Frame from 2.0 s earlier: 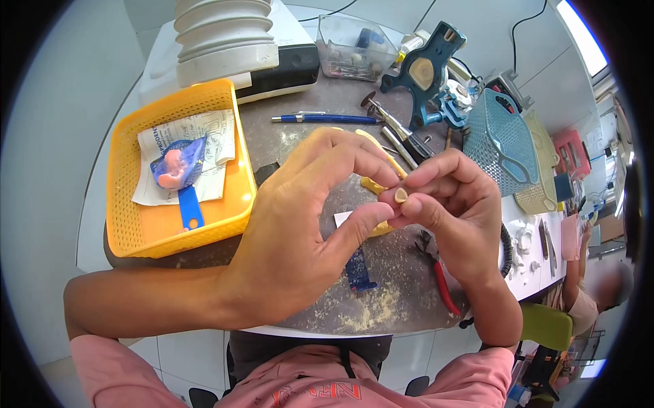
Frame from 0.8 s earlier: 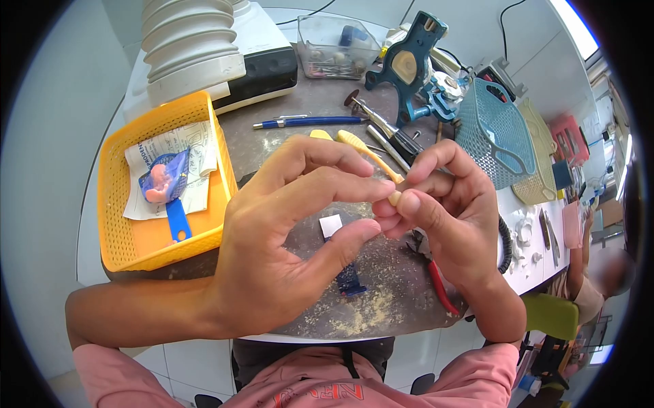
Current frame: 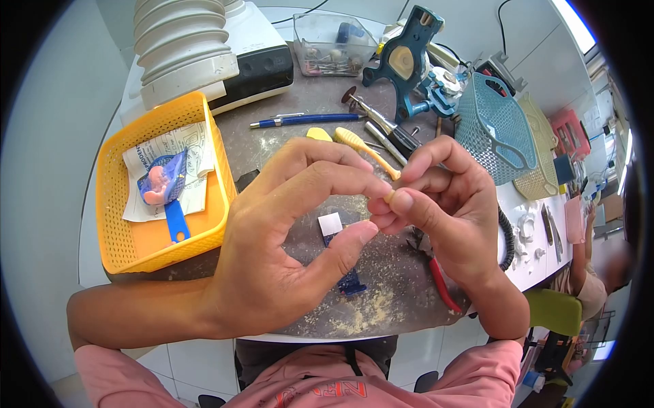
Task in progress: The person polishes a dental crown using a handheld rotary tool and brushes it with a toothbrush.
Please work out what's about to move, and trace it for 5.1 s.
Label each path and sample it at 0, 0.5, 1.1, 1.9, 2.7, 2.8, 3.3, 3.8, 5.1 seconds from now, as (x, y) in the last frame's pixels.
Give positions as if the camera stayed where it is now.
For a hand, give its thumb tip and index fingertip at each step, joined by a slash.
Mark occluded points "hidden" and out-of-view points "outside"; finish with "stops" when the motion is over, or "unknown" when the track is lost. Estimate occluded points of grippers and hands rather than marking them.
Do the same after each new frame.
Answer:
small ivory dental crown: (390, 196) (389, 198) (395, 188) (373, 214) (376, 215) (377, 216) (369, 213) hidden hidden
left hand: (361, 233)/(374, 190) (349, 227)/(376, 196) (351, 231)/(382, 192) (360, 233)/(369, 205) (359, 228)/(372, 208) (361, 229)/(372, 209) (359, 229)/(366, 210) (369, 211)/(371, 201) (377, 233)/(366, 220)
right hand: (400, 188)/(410, 168) (401, 188)/(409, 166) (408, 180)/(412, 159) (381, 216)/(391, 195) (379, 224)/(372, 216) (384, 222)/(374, 216) (388, 216)/(374, 218) (494, 120)/(489, 112) (426, 139)/(423, 131)

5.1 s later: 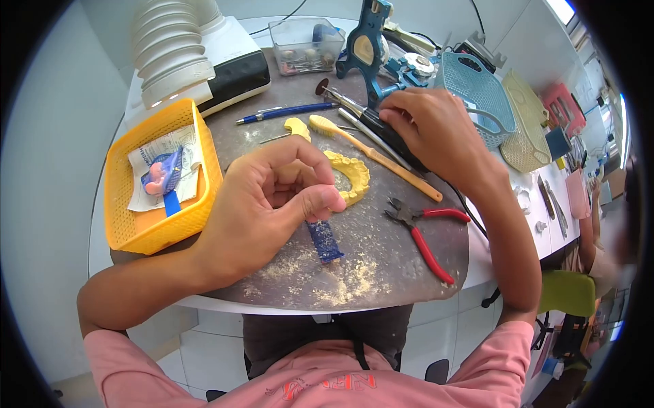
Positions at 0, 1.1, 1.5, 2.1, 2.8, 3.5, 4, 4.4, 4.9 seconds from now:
small ivory dental crown: hidden (336, 180) (338, 178) (341, 172) (343, 165) (340, 163) (340, 163) (332, 168) (323, 174)
left hand: (339, 193)/(329, 184) (333, 186)/(323, 144) (321, 184)/(322, 144) (349, 212)/(346, 182) (336, 177)/(337, 161) (326, 163)/(328, 156) (326, 162)/(328, 158) (335, 180)/(339, 165) (323, 188)/(326, 177)
right hand: (393, 115)/(391, 109) (347, 186)/(333, 169) (347, 181)/(337, 166) (376, 139)/(374, 132) (354, 170)/(354, 149) (352, 170)/(343, 148) (353, 171)/(342, 150) (400, 119)/(398, 108) (389, 131)/(393, 112)

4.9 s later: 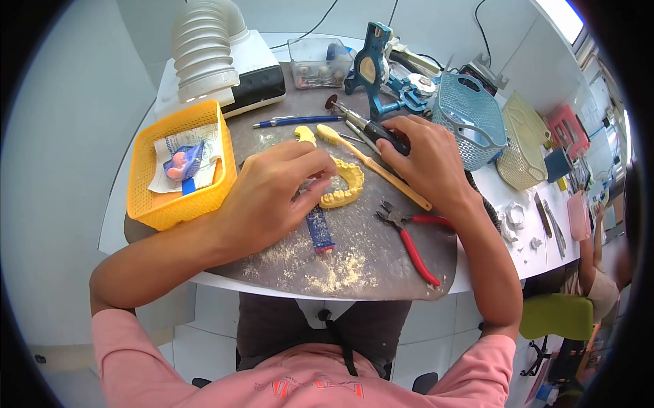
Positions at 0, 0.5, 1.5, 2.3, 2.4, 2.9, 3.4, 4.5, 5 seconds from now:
black and silver rotary handpiece: (378, 134) (427, 104) (430, 206) (425, 204) (422, 201) (418, 202) (417, 197) stops
dark cutting disc bit: (331, 102) (367, 26) (334, 109) stops
light blue polishing wheel bit: hidden hidden hidden hidden hidden hidden outside (370, 75) (372, 73)
left hand: (322, 184)/(325, 174) (345, 182)/(358, 143) (452, 270)/(444, 246) (445, 266)/(438, 242) (441, 259)/(434, 235) (441, 252)/(434, 227) (447, 255)/(435, 235) stops
right hand: (385, 142)/(391, 126) (431, 91)/(418, 103) (429, 120)/(429, 105) (380, 101)/(381, 98) (338, 66)/(336, 66) (336, 71)/(335, 64) (317, 11)/(321, 1) (366, 80)/(370, 70) (368, 81)/(374, 68)

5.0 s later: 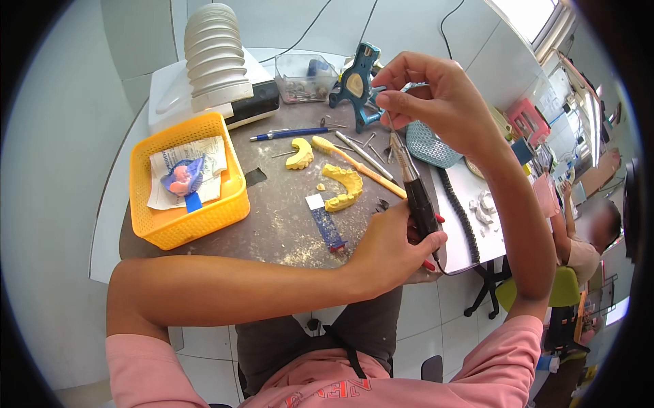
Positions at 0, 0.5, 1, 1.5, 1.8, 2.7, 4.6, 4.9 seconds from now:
black and silver rotary handpiece: (416, 191) (415, 189) (414, 188) (412, 186) (404, 178) (404, 188) hidden hidden
light blue polishing wheel bit: (379, 91) (376, 92) (381, 113) (382, 121) (366, 116) (357, 122) hidden hidden
left hand: (442, 235)/(432, 222) (442, 235)/(431, 223) (441, 234)/(428, 222) (440, 232)/(425, 222) (439, 227)/(420, 219) (439, 225)/(432, 208) unknown
right hand: (378, 98)/(378, 86) (377, 100)/(375, 89) (385, 115)/(386, 115) (400, 115)/(408, 114) (398, 193)/(422, 186) (448, 88)/(454, 87) unknown

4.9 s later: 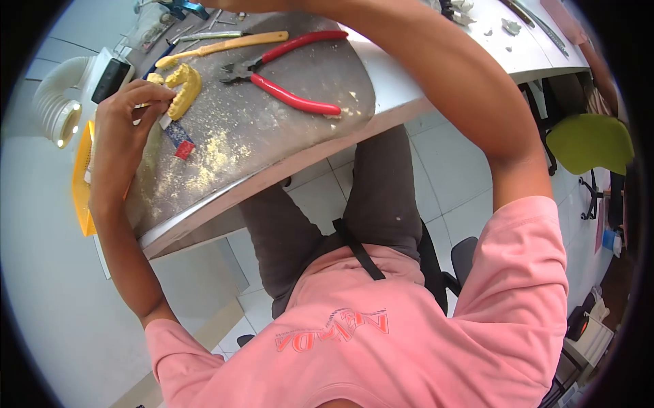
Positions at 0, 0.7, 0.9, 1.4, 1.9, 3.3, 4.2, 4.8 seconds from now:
small ivory dental crown: hidden (152, 67) (154, 65) (161, 68) (154, 78) (163, 78) (152, 79) (152, 77)
black and silver rotary handpiece: hidden (163, 9) (161, 22) (179, 25) (182, 41) (177, 39) (178, 49) (182, 52)
light blue polishing wheel bit: hidden (128, 27) (133, 37) (161, 36) (165, 54) (164, 46) (163, 60) (165, 65)
left hand: (164, 103)/(169, 93) (135, 74)/(137, 69) (131, 72)/(139, 63) (137, 74)/(146, 65) (128, 88)/(136, 79) (136, 89)/(147, 79) (127, 95)/(128, 90) (127, 97)/(129, 86)
right hand: outside (160, 26)/(167, 5) (161, 33)/(166, 14) (160, 68)/(199, 26) (165, 92)/(200, 43) (164, 80)/(187, 43) (162, 105)/(197, 51) (162, 101)/(200, 56)

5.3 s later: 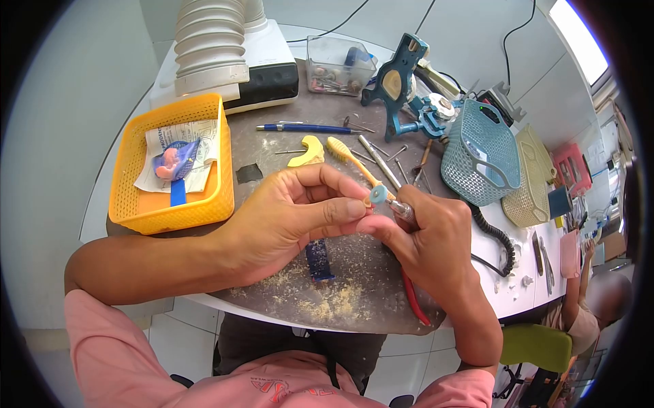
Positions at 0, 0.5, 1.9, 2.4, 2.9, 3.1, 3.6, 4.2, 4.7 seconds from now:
right hand: (353, 233)/(402, 221) (354, 234)/(401, 218) (356, 241)/(410, 229) (355, 236)/(405, 224) (353, 242)/(406, 230) (356, 242)/(411, 231) (357, 236)/(406, 225) stops

